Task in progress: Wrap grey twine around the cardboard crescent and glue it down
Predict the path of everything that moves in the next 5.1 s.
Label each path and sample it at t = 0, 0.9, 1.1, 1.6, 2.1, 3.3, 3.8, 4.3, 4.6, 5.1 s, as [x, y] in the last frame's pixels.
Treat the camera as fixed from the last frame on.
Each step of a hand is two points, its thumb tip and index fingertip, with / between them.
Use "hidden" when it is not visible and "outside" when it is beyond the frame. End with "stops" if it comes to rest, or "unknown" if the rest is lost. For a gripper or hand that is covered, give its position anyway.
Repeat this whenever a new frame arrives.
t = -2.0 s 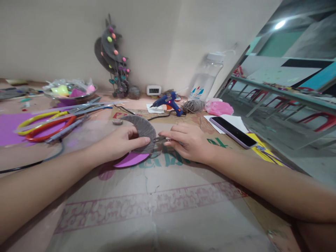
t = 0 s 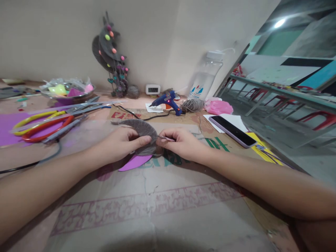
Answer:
left hand: [151, 137]/[136, 149] [153, 140]/[144, 149] [152, 139]/[148, 147] [153, 141]/[145, 148] [152, 140]/[145, 148] [152, 143]/[138, 151] [149, 137]/[139, 147] [149, 138]/[141, 147] [149, 138]/[143, 147] [149, 139]/[144, 146]
right hand: [156, 141]/[158, 147] [156, 141]/[157, 146] [158, 138]/[157, 145] [155, 140]/[158, 145] [156, 139]/[156, 144] [155, 141]/[156, 146] [166, 139]/[160, 129] [165, 137]/[160, 131] stops

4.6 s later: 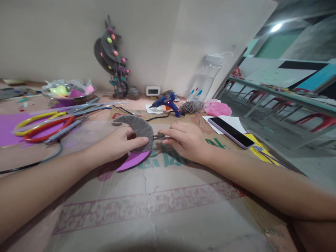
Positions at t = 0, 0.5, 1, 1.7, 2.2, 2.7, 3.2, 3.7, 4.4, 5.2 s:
left hand: [149, 139]/[144, 148] [149, 139]/[145, 147] [147, 137]/[146, 144] [147, 138]/[147, 144] [148, 137]/[149, 143] [148, 138]/[147, 145] [148, 139]/[148, 145] [148, 137]/[148, 144] [149, 137]/[145, 145] unknown

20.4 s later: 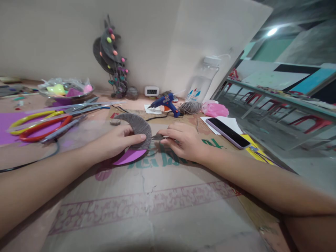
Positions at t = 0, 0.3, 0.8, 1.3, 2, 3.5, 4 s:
purple crescent wrapped in grey twine: [141, 134] [140, 135] [140, 135] [141, 135] [141, 135] [143, 134] [143, 123]
small metal thread snips: [160, 137] [159, 139] [159, 140] [160, 138] [161, 135] [164, 127] hidden
left hand: [148, 137]/[144, 144] [148, 138]/[136, 145] [149, 139]/[141, 145] [148, 137]/[137, 143] [149, 138]/[142, 145] [150, 136]/[138, 146] [147, 128]/[143, 137]
right hand: [162, 141]/[158, 135] [162, 141]/[157, 136] [161, 141]/[157, 136] [162, 142]/[158, 135] [162, 140]/[158, 131] [168, 127]/[162, 116] [156, 138]/[156, 138]

